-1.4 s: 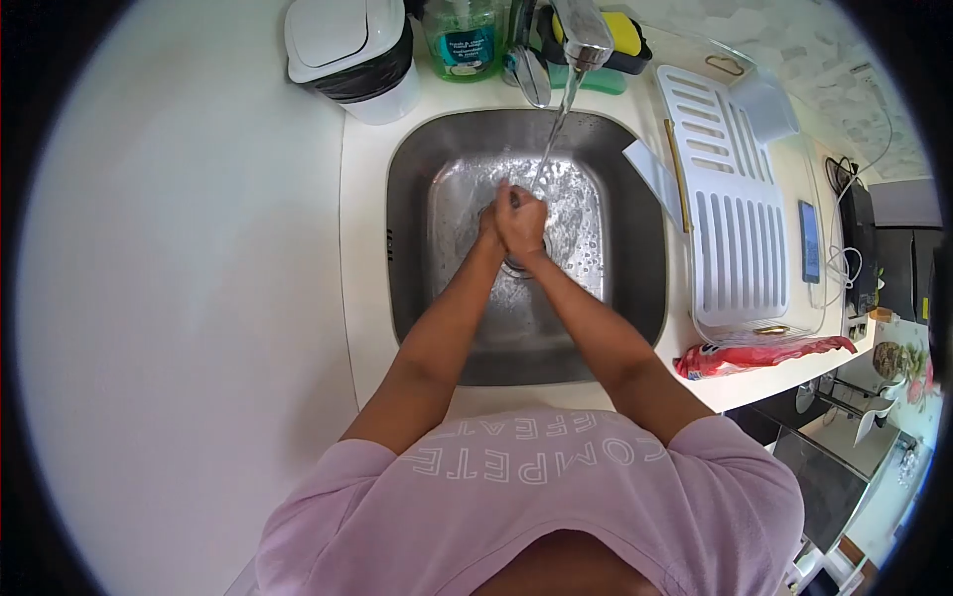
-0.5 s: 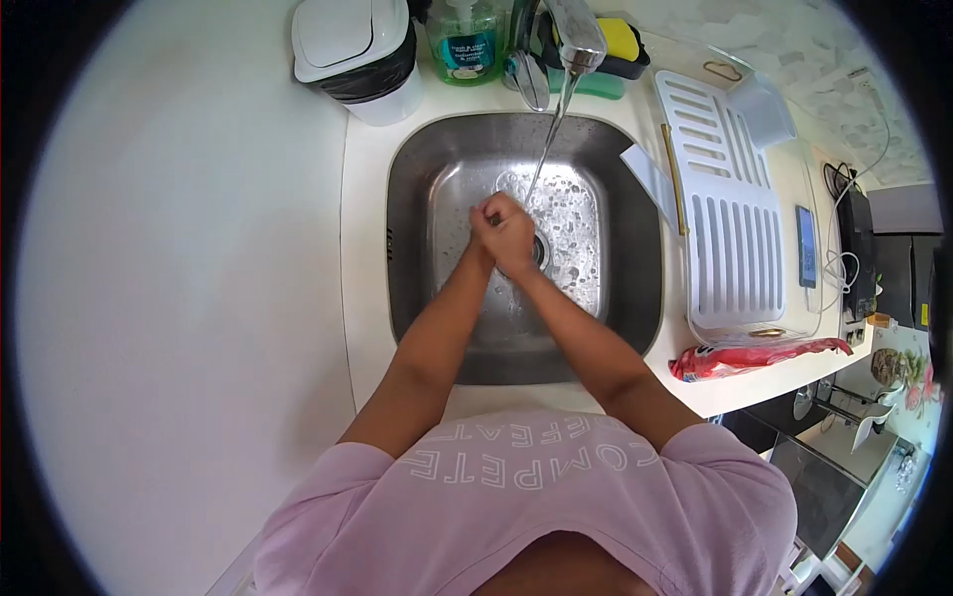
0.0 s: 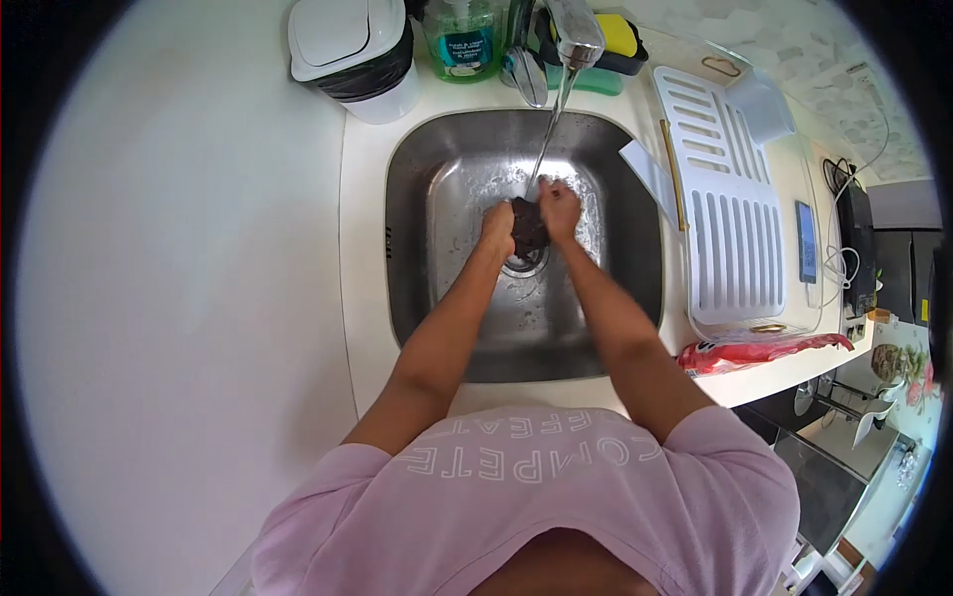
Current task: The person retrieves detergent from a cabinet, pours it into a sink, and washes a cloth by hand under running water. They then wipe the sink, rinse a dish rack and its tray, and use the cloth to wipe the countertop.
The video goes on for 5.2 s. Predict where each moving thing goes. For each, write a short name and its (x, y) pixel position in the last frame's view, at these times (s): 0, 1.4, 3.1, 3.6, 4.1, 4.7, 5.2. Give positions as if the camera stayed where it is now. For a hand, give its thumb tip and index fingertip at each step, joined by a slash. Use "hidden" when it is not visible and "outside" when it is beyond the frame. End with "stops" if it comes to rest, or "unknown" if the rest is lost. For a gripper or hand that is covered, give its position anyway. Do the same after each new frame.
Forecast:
dark cloth: (529, 226) (504, 214) hidden (554, 256) (543, 229) (533, 206) (534, 197)
left hand: (507, 192)/(516, 199) (508, 203)/(524, 206) (561, 196)/(571, 198) (585, 298)/(586, 293) (565, 229)/(565, 218) (516, 181)/(525, 177) (498, 200)/(489, 194)
right hand: (536, 180)/(540, 190) (505, 191)/(509, 202) (575, 152)/(565, 169) (491, 245)/(487, 253) (506, 183)/(507, 176) (534, 180)/(532, 179) (581, 165)/(582, 162)

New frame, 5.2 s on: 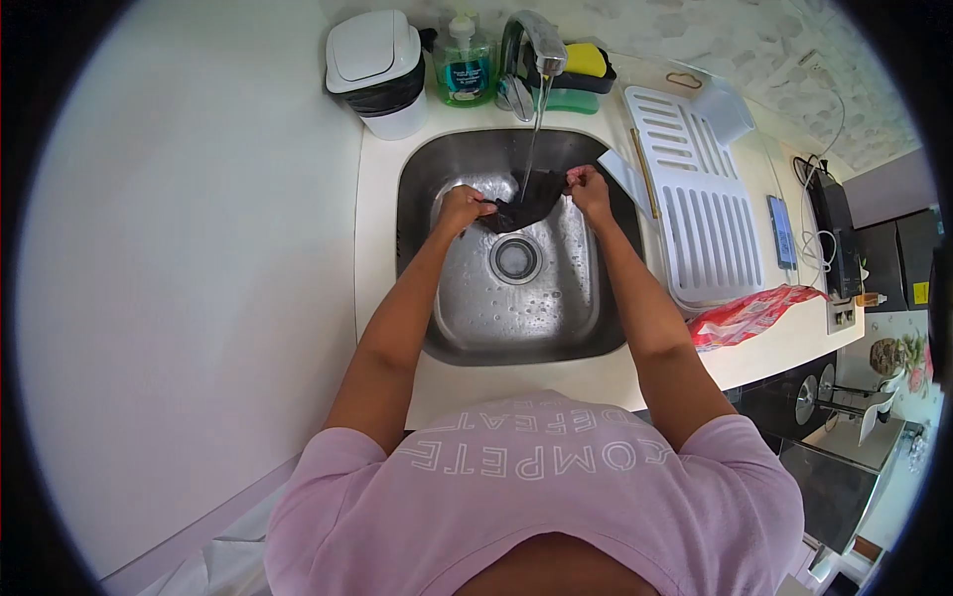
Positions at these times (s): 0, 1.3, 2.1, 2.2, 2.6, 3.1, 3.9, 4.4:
dark cloth: (526, 206) (516, 207) (499, 235) (513, 212) (518, 238) (518, 199) (521, 201) hidden
left hand: (494, 207)/(487, 203) (498, 210)/(504, 211) (501, 212)/(511, 217) (505, 215)/(514, 219) (491, 208)/(504, 214) (495, 182)/(516, 183) (514, 167)/(528, 168) (582, 234)/(589, 230)
right hand: (566, 176)/(567, 174) (507, 198)/(508, 204) (485, 206)/(491, 205) (497, 201)/(502, 204) (520, 198)/(532, 204) (537, 186)/(532, 188) (513, 167)/(517, 176) (536, 177)/(558, 189)

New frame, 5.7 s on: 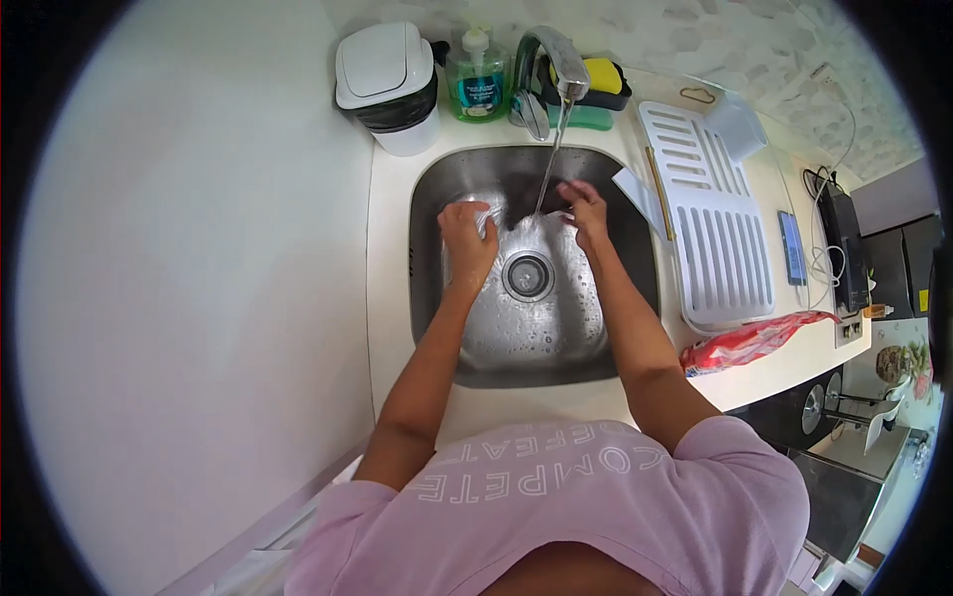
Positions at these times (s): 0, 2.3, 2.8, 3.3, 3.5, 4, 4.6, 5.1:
dark cloth: (527, 198) (517, 212) (505, 329) (557, 201) (571, 162) (573, 237) (571, 316) (510, 218)
left hand: (486, 220)/(485, 211) (446, 216)/(451, 210) (449, 217)/(454, 210) (450, 217)/(457, 209) (453, 217)/(459, 211) (454, 214)/(460, 210) (454, 218)/(458, 217) (475, 227)/(478, 224)
right hand: (556, 191)/(565, 184) (518, 240)/(500, 229) (497, 330)/(482, 319) (565, 205)/(591, 195) (564, 162)/(591, 158) (448, 244)/(437, 222) (566, 322)/(555, 303) (470, 232)/(480, 217)

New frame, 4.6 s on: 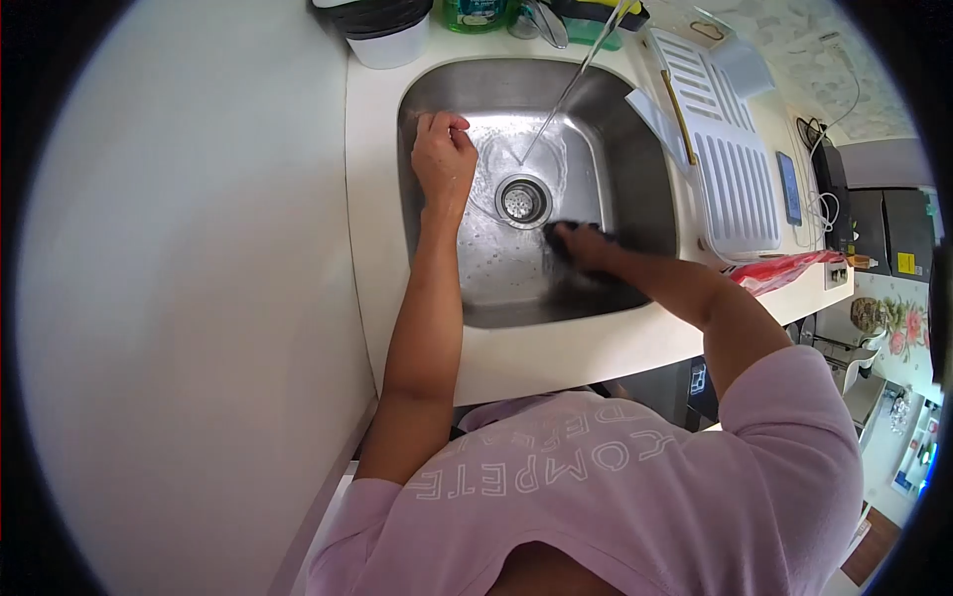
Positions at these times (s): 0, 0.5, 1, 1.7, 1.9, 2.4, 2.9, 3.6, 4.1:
dark cloth: (573, 243) (501, 140) (425, 262) (512, 95) (612, 122) (498, 267) (568, 154) (527, 160) (550, 145)
left hand: (456, 131)/(462, 128) (481, 140)/(485, 137) (495, 136)/(499, 133) (471, 133)/(477, 132) (475, 137)/(481, 136) (472, 134)/(477, 134) (470, 137)/(477, 135) (516, 139)/(509, 141) (528, 134)/(512, 117)
right hand: (569, 250)/(554, 229) (456, 155)/(466, 139) (436, 290)/(420, 257) (523, 106)/(511, 92) (606, 148)/(603, 133) (505, 274)/(494, 267) (557, 162)/(557, 156) (550, 163)/(535, 144) (580, 127)/(570, 101)

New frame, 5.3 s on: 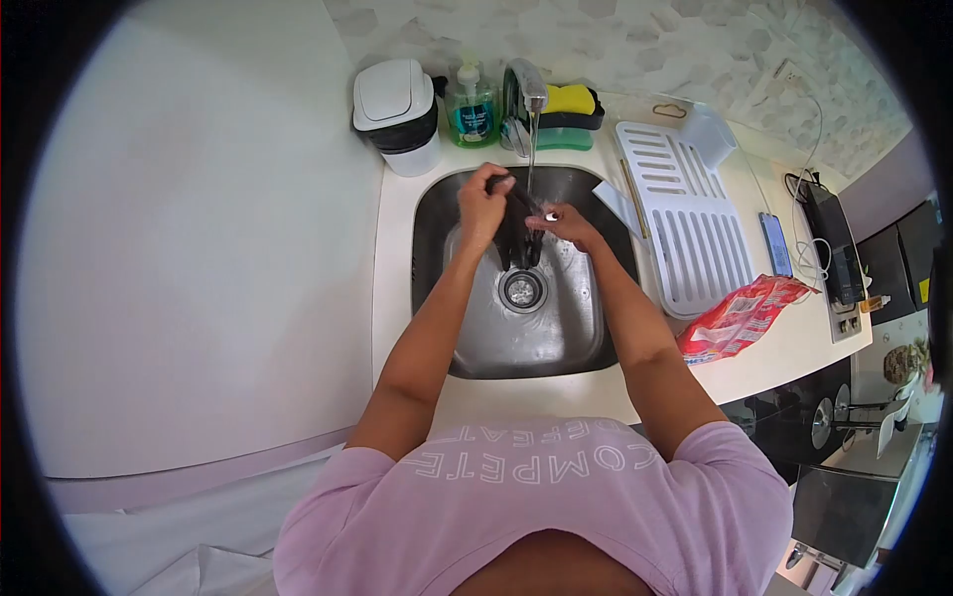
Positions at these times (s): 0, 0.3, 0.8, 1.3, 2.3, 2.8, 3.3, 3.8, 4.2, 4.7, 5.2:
dark cloth: (515, 223) (509, 235) (520, 244) (521, 252) hidden hidden hidden (557, 191) (554, 230) (509, 324) (541, 196)
left hand: (511, 182)/(506, 176) (492, 215)/(500, 220) (497, 223)/(523, 223) (502, 228)/(525, 224) (584, 304)/(576, 303) (579, 306)/(580, 297) (607, 280)/(605, 275) (595, 218)/(599, 208) (588, 258)/(589, 251) (496, 277)/(498, 278) (461, 342)/(457, 326)
right hand: (529, 209)/(528, 210) (494, 230)/(499, 217) (513, 218)/(513, 215) (500, 239)/(501, 226) (515, 261)/(525, 262) (521, 266)/(526, 271) (545, 228)/(547, 231) (515, 154)/(542, 177) (522, 199)/(531, 215) (517, 319)/(498, 292) (523, 191)/(558, 186)

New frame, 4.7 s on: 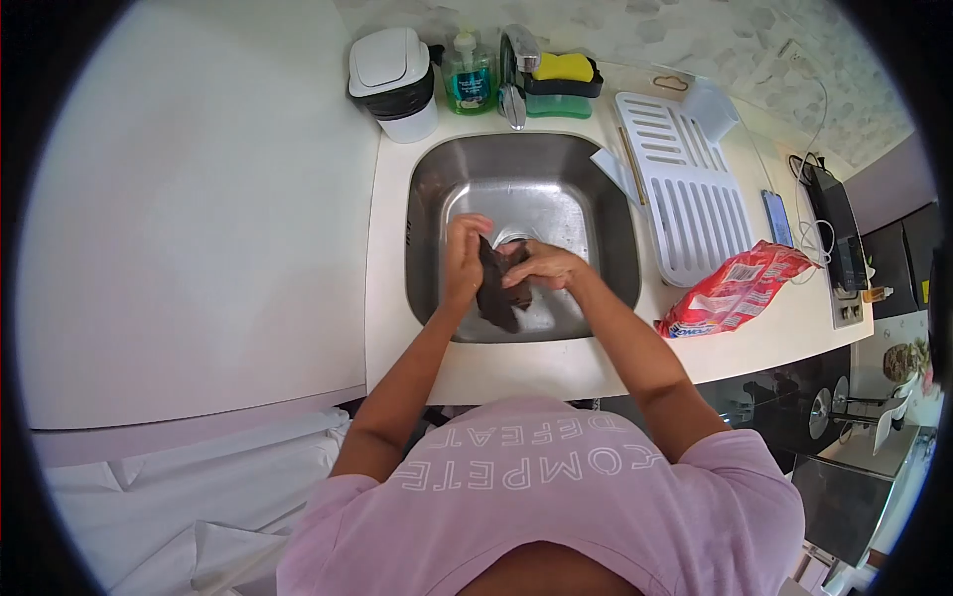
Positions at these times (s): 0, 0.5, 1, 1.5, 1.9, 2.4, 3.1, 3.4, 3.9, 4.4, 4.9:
dark cloth: (502, 286) (539, 163) (428, 276) (549, 195) (493, 294) (477, 167) (515, 198) (477, 299) (520, 322) (435, 252) (469, 297)
left hand: (489, 237)/(491, 238) (453, 304)/(449, 288) (444, 310)/(446, 288) (447, 313)/(451, 292) (450, 314)/(452, 295) (452, 316)/(455, 298) (459, 317)/(462, 303) (457, 318)/(461, 305) (463, 324)/(467, 312) (460, 353)/(467, 338) (481, 389)/(492, 378)
right hand: (510, 281)/(492, 255) (520, 158)/(556, 155) (441, 278)/(427, 253) (538, 228)/(531, 203) (490, 337)/(475, 321) (482, 190)/(465, 178) (503, 229)/(498, 205) (497, 319)/(482, 329) (530, 353)/(514, 342) (420, 234)/(416, 245) (460, 296)/(460, 285)

